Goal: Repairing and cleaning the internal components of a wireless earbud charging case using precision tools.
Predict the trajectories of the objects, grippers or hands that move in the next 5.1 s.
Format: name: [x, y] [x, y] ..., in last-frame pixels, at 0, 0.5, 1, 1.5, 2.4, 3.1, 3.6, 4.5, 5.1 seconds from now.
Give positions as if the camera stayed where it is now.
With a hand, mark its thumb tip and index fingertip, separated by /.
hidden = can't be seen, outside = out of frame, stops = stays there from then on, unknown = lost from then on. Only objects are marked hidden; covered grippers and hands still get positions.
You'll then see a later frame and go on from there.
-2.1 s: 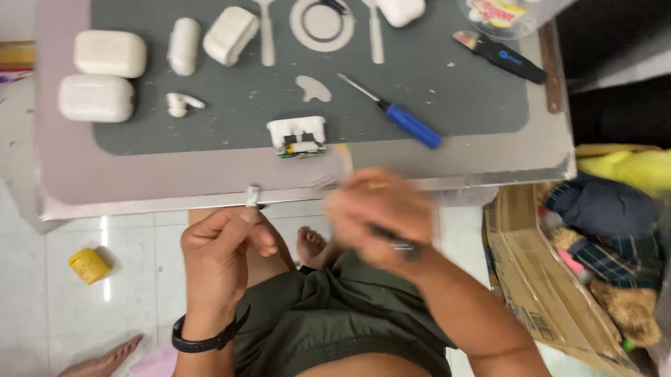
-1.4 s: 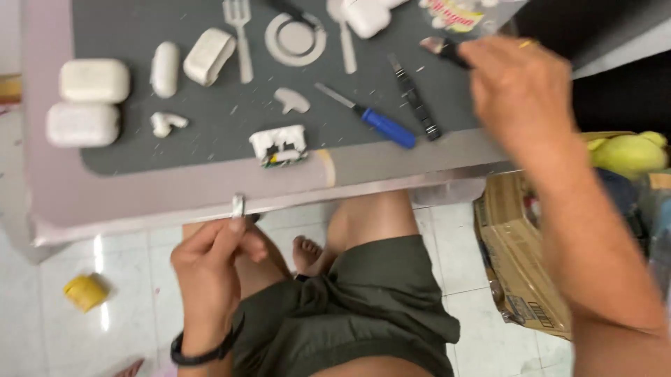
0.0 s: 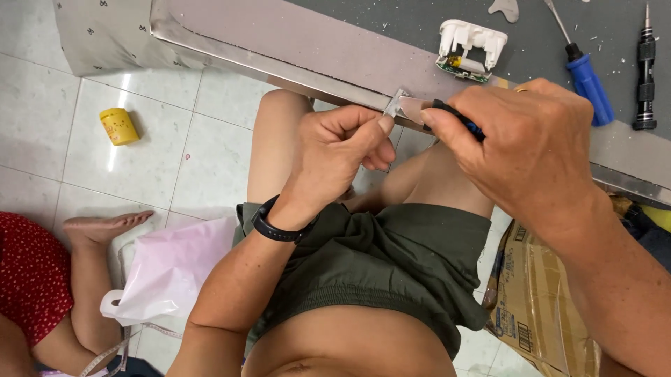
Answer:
black-handled pry knife: [451, 116] [457, 114] [450, 113] [450, 115] [452, 116] [489, 106] [455, 129] [461, 126] [471, 123]
right hand: [435, 101]/[466, 130] [426, 97]/[447, 118] [428, 92]/[458, 126] [429, 92]/[455, 123] [425, 93]/[455, 128] [463, 114]/[466, 98] [445, 125]/[433, 118] [452, 133]/[434, 119] [458, 133]/[440, 111]

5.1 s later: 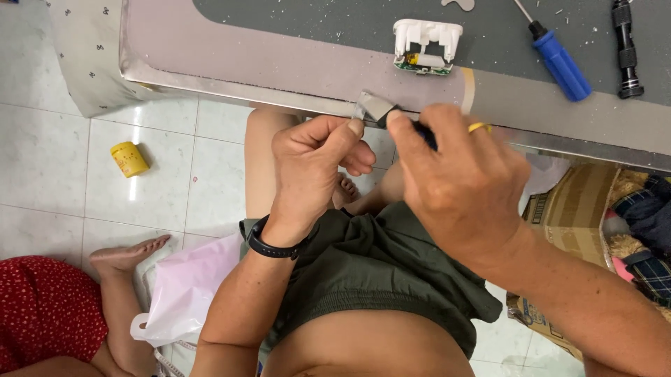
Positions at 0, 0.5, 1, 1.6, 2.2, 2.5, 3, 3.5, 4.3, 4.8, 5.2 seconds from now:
small translucent plastic piece: [361, 108] [361, 106] [380, 130] [415, 180] [349, 115] [347, 116] [345, 118] [352, 119] [354, 107] stops
black-handled pry knife: [412, 126] [409, 127] [457, 122] [454, 180] [469, 166] [441, 147] [412, 139] [404, 135] [391, 153] [393, 148] [390, 146]
left hand: [352, 127]/[363, 135] [350, 127]/[359, 136] [378, 154]/[383, 166] [413, 217]/[436, 177] [357, 119]/[341, 103] [350, 131]/[336, 122] [340, 128]/[339, 129] [343, 135]/[351, 133] [341, 132]/[351, 129] stops
right hand: [424, 132]/[401, 113] [421, 138]/[396, 116] [404, 153]/[423, 159] [433, 201]/[432, 193] [462, 175]/[460, 153] [421, 150]/[432, 106] [415, 148]/[415, 124] [401, 145]/[391, 125] [387, 162]/[379, 143] [397, 149]/[385, 124] [393, 146]/[382, 128]

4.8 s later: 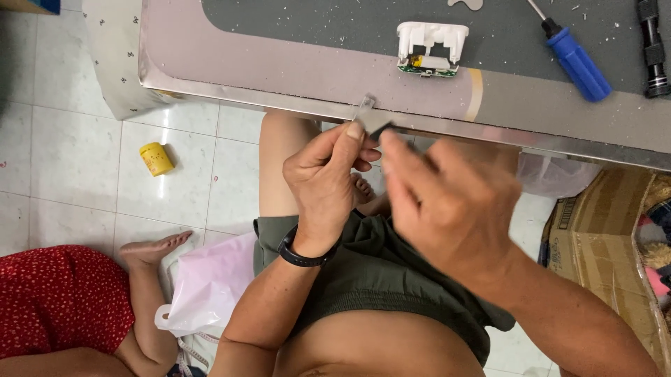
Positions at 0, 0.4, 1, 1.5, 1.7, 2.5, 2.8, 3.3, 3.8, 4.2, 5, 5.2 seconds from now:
black-handled pry knife: [401, 145] [402, 140] [403, 140] [408, 132] [405, 132] [403, 146] [406, 146] [404, 133] [407, 119] [399, 129] [389, 133] [399, 130]
right hand: [405, 146]/[392, 121] [401, 143]/[387, 125] [402, 147]/[387, 124] [403, 143]/[392, 121] [405, 139]/[393, 120] [401, 144]/[391, 127] [410, 147]/[398, 127] [414, 132]/[409, 112] [420, 137]/[405, 114] [417, 136]/[406, 111] [402, 158]/[387, 138] [387, 161]/[376, 142]

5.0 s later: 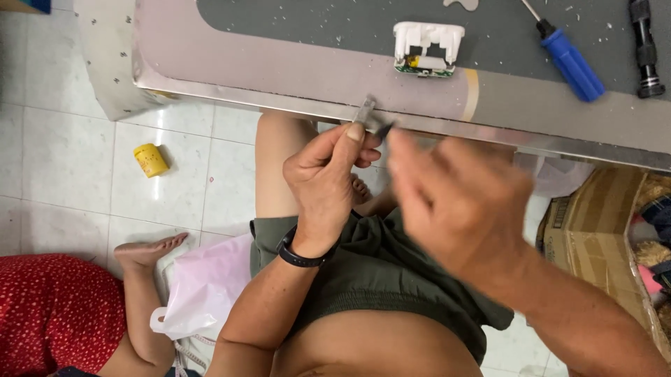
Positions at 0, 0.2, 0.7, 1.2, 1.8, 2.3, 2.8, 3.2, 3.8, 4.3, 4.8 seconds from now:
small translucent plastic piece: [365, 110] [365, 107] [358, 107] [524, 319] [447, 204] [383, 106] [392, 14] [411, 5] outside outside [439, 17]
black-handled pry knife: [394, 138] [404, 135] [628, 74] outside stops
white charging case insert with circuit board: [428, 49] [428, 49] [428, 49] [428, 49] [428, 49] [428, 49] [428, 49] [422, 52] [408, 41] [419, 23] [426, 33]
left hand: [353, 135]/[364, 129] [349, 138]/[361, 133] [351, 137]/[360, 134] [470, 311]/[457, 309] [452, 225]/[462, 193] [396, 102]/[398, 76] [400, 40]/[409, 20] [413, 25]/[416, 24] [401, 4]/outside outside [437, 39]/[460, 6]
right hand: [402, 160]/[388, 140] [387, 163]/[377, 144] outside [492, 263]/[473, 234] [455, 211]/[454, 188] [530, 65]/[525, 31] [486, 49]/[468, 20] [477, 36]/[455, 36] [458, 31]/[437, 18] [459, 41]/[450, 6] [458, 35]/[452, 7]

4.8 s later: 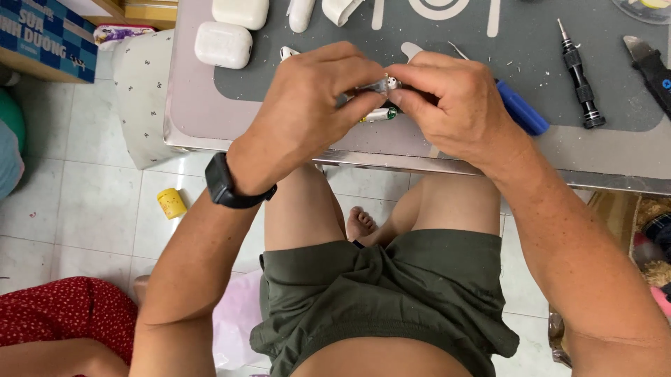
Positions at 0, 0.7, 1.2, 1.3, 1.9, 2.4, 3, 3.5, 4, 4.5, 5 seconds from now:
small translucent plastic piece: [371, 87] [384, 93] [379, 90] [379, 90] [371, 93] hidden hidden hidden hidden hidden hidden
white charging case insert with circuit board: [380, 92] [382, 99] [381, 98] [380, 99] [367, 101] [370, 102] [367, 101] [366, 103] [377, 103] [376, 102] [374, 97]
left hand: [373, 101]/[384, 80] [368, 103]/[371, 91] [371, 108]/[367, 92] [368, 113]/[365, 88] [369, 90]/[365, 86] [365, 91]/[347, 95] [360, 132]/[362, 107] [356, 131]/[367, 104] [362, 128]/[366, 98] [356, 108]/[374, 87] [350, 108]/[369, 83]
right hand: [398, 95]/[389, 76] [398, 94]/[386, 80] [398, 96]/[387, 82] [398, 95]/[387, 82] [396, 94]/[384, 80] [394, 96]/[382, 80] [395, 100]/[383, 80] [399, 115]/[383, 81] [392, 109]/[385, 94] [389, 117]/[381, 88] [393, 101]/[389, 88]

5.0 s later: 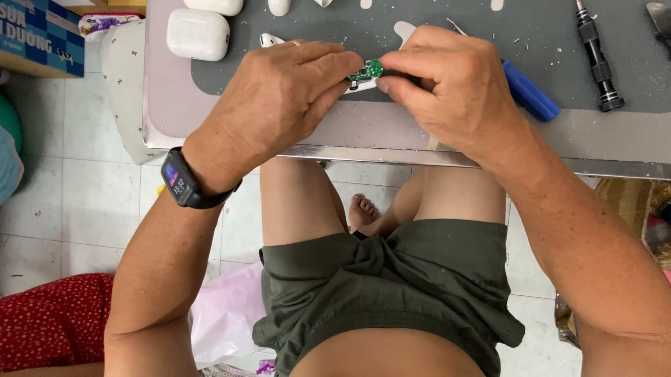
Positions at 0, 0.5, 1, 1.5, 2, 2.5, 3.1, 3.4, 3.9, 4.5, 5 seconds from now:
white charging case insert with circuit board: [362, 75] [352, 77] [351, 75] [350, 76] [352, 69] [358, 68] [366, 78] [364, 78] [367, 77] [376, 78] [377, 79]
left hand: [337, 89]/[356, 60] [336, 94]/[353, 59] [330, 100]/[337, 66] [337, 99]/[336, 71] [343, 97]/[331, 86] [323, 101]/[354, 38] [354, 86]/[364, 69] [351, 81]/[361, 72] [362, 82]/[366, 74] [364, 83]/[381, 74] [355, 86]/[373, 75]
right hand: [386, 79]/[380, 65] [381, 78]/[376, 67] [382, 79]/[364, 46] [379, 77]/[366, 50] [375, 72]/[370, 38] [386, 80]/[386, 72] [386, 83]/[386, 71] [383, 84]/[380, 70] [387, 83]/[383, 71] stops

